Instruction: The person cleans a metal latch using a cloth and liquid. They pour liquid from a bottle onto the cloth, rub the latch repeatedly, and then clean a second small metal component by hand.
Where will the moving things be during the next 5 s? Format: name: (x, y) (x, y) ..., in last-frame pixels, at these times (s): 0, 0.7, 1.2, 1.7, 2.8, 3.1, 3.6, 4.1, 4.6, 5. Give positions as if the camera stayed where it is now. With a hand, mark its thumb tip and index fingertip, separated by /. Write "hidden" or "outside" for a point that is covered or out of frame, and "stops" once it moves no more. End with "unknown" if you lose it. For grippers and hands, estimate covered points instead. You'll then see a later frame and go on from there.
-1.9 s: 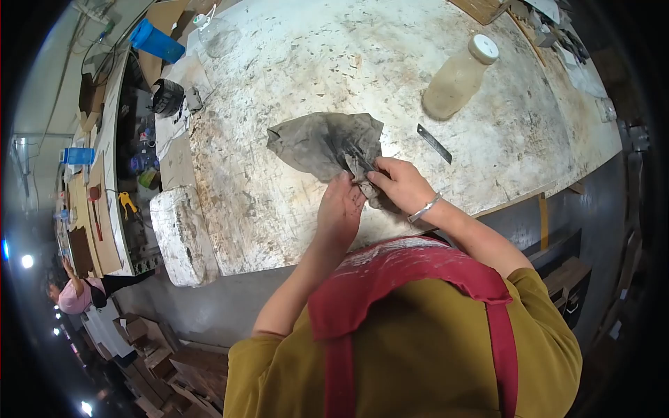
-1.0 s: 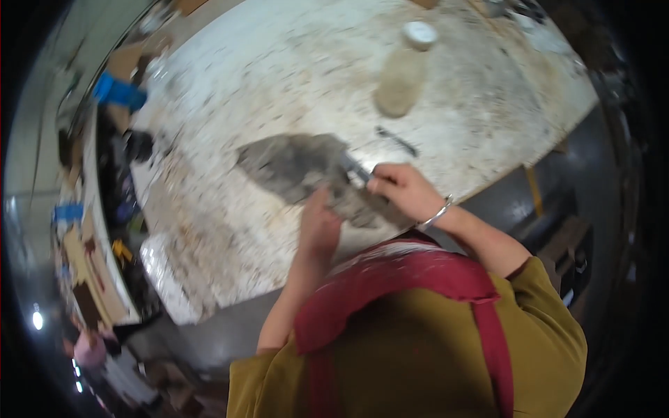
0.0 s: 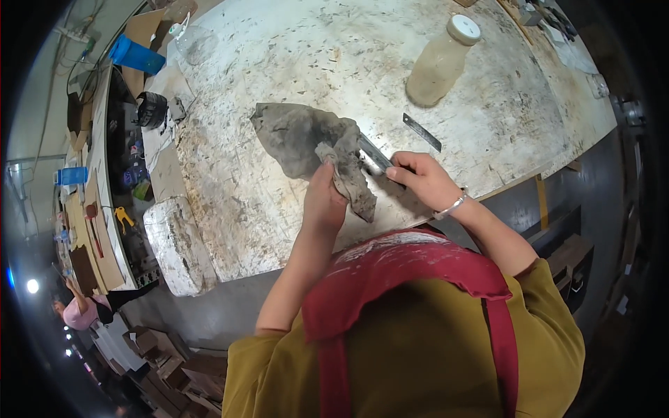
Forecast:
plastic bottle with white cap: (440, 64) (440, 64) (440, 64) (440, 64) (419, 48) (368, 72) (349, 95) (353, 97) (354, 97) (355, 107)
flat metal blade: (375, 155) (368, 182) (391, 160) (311, 160) (302, 120) (291, 120) (293, 128) (293, 127) (286, 128) (292, 136)
left hand: (343, 170)/(346, 151) (350, 172)/(359, 164) (301, 171)/(308, 174) (284, 165)/(286, 170) (284, 139)/(291, 140) (274, 140)/(281, 143) (283, 136)/(291, 145) (287, 139)/(292, 145) (271, 150)/(269, 146) (280, 161)/(283, 151)
right hand: (391, 172)/(401, 182) (377, 195)/(382, 195) (405, 174)/(415, 182) (400, 164)/(405, 158) (408, 63)/(421, 36) (383, 88)/(379, 41) (363, 111)/(331, 77) (365, 112)/(338, 78) (368, 118)/(350, 75) (369, 124)/(343, 85)

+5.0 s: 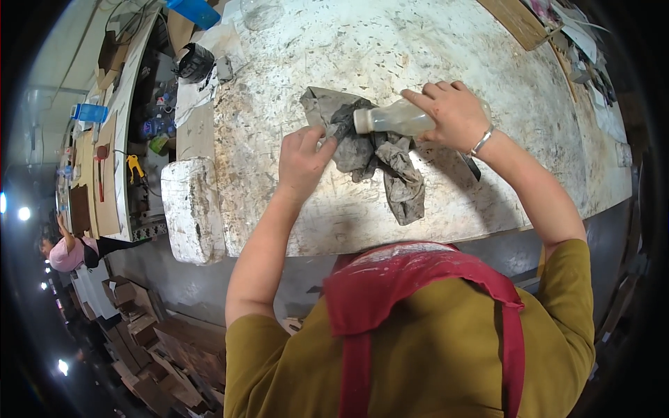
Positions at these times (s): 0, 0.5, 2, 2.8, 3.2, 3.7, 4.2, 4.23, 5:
dirty gray cloth: (366, 146) (366, 146) (338, 117) (357, 119) (359, 108) (368, 114) (375, 133) (374, 134) (370, 131)
plastic bottle with white cap: (413, 117) (409, 120) (469, 73) stops
flat metal blade: (344, 127) (343, 136) hidden (349, 121) (351, 120) (355, 119) (375, 113) (377, 111) (376, 124)
left hand: (325, 150)/(332, 141) (335, 153)/(338, 144) (348, 142)/(351, 147) (344, 144)/(346, 152) (371, 136)/(375, 139) (344, 141)/(347, 148) (368, 137)/(370, 143) (367, 137)/(371, 143) (373, 141)/(374, 150)
right hand: (421, 136)/(407, 93) (418, 141)/(402, 100) (360, 129)/(353, 126) (378, 114)/(372, 111) (382, 123)/(376, 118) (389, 115)/(381, 107) (393, 127)/(391, 119) (389, 127)/(388, 120) (400, 146)/(398, 135)

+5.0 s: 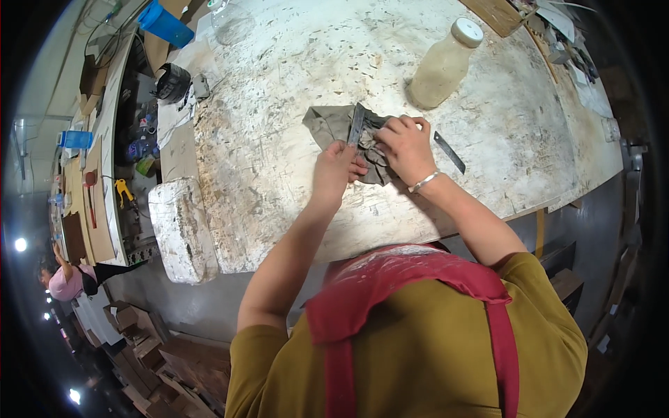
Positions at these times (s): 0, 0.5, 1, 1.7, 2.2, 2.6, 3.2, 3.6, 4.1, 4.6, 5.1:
dirty gray cloth: (350, 134) (345, 132) (346, 128) (367, 141) (365, 136) (372, 143) (367, 135) (363, 141) (344, 145) (348, 147) (335, 143)
flat metal blade: (356, 126) (355, 138) (368, 138) (390, 139) (363, 138) (372, 151) (384, 169) (392, 181) (392, 155) (401, 162) (409, 169)
left hand: (354, 144)/(356, 153) (358, 146)/(360, 156) (356, 149)/(360, 154) (368, 154)/(354, 156) (372, 155)/(379, 156) (378, 161)/(381, 158) (388, 158)/(387, 161) (378, 158)/(374, 162) (355, 161)/(358, 161) (359, 166)/(359, 161) (344, 159)/(349, 161)
right hand: (382, 146)/(379, 135) (367, 123)/(365, 121) (368, 139)/(365, 140) (408, 150)/(407, 163) (384, 161)/(383, 169) (393, 177)/(393, 187) (397, 165)/(398, 170) (391, 187)/(395, 193) (406, 169)/(412, 185) (378, 193)/(381, 194) (422, 188)/(424, 204)

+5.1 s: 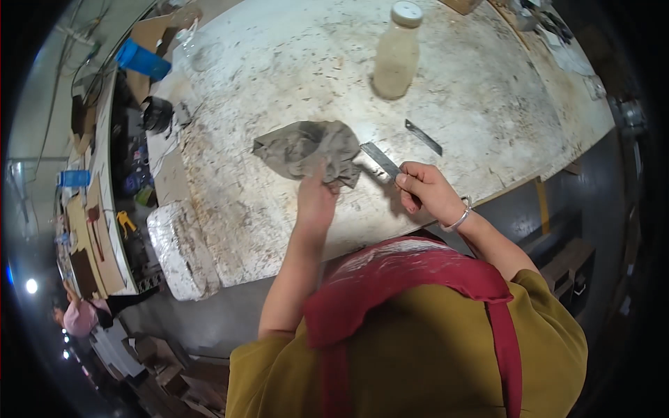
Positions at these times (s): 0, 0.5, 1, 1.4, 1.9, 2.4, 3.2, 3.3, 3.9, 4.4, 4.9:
dirty gray cloth: (310, 149) (316, 153) (303, 152) (318, 151) (298, 151) (319, 156) (314, 158) (312, 160) (309, 154) (320, 167) (316, 161)
flat metal blade: (382, 161) (388, 170) (394, 178) (366, 182) (380, 175) (344, 161) (403, 155) (384, 151) (361, 124) (340, 102) (327, 134)
left hand: (321, 163)/(326, 163) (340, 165)/(337, 165) (319, 157)/(324, 171) (347, 166)/(349, 163) (299, 156)/(312, 161) (359, 174)/(361, 172) (331, 167)/(334, 160) (333, 172)/(332, 161) (348, 168)/(343, 159) (334, 185)/(330, 175) (337, 168)/(329, 152)
right hand: (397, 177)/(403, 192) (359, 183)/(365, 184) (409, 195)/(416, 208) (377, 189)/(385, 196) (397, 192)/(404, 205) (365, 182)/(370, 189) (415, 176)/(411, 186) (398, 175)/(391, 181) (329, 144)/(342, 146) (338, 73)/(343, 83) (326, 108)/(331, 122)

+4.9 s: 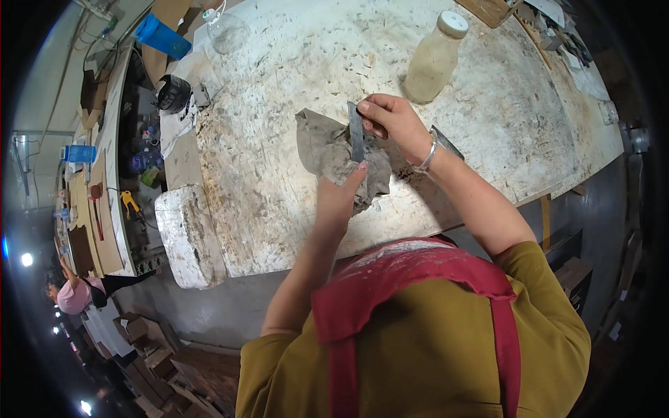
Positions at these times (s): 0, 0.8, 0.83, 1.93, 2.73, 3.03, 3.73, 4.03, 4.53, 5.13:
flat metal blade: (356, 132) (367, 171) (365, 174) (380, 177) (358, 173) (383, 197) (462, 126) stops
flat metal blade: (448, 143) (448, 143) (448, 143) (448, 143) (448, 143) (448, 143) (448, 143) (446, 143) (447, 153) (450, 158)
left hand: (362, 167)/(354, 150) (349, 164)/(347, 158) (353, 163)/(352, 161) (344, 166)/(344, 153) (374, 185)/(378, 185) (360, 180)/(365, 175) (306, 198)/(308, 193) (301, 179)/(301, 174) (417, 100)/(410, 105) (432, 156)/(430, 146)
right hand: (359, 105)/(361, 119) (375, 176)/(384, 176) (375, 182)/(384, 178) (398, 187)/(399, 195) (382, 191)/(386, 196) (397, 206)/(398, 212) (482, 142)/(486, 134) (456, 161)/(461, 158) (456, 170)/(464, 169) (458, 171)/(462, 166)

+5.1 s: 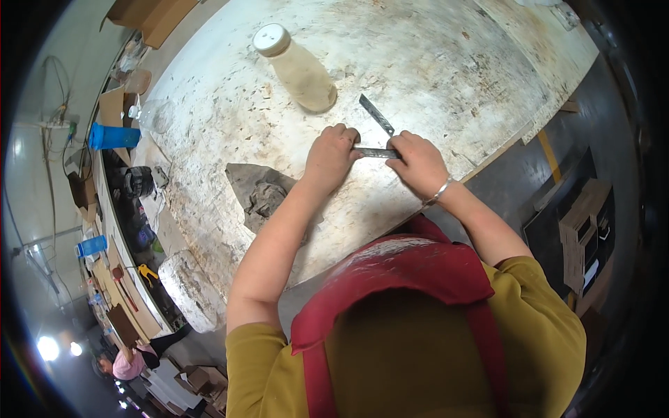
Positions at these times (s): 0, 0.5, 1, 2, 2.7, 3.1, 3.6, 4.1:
plastic bottle with white cap: (299, 72) (299, 72) (295, 78) (325, 187) (315, 143) (324, 94) stops
flat metal blade: (375, 153) (270, 207) (308, 206) (294, 199) (295, 203) (285, 199) (303, 191) (296, 190)
left hand: (359, 156)/(354, 148) (280, 229)/(281, 227) (306, 225)/(304, 225) (302, 215)/(313, 221) (297, 224)/(308, 225) (296, 221)/(306, 221) (317, 217)/(324, 217) (293, 205)/(286, 202)
right hand: (392, 161)/(395, 153) (317, 96)/(330, 32) (294, 96)/(301, 48) (362, 190)/(328, 159) (330, 166)/(318, 107) (332, 126)/(343, 69) (317, 209)/(318, 212) (317, 201)/(325, 208)

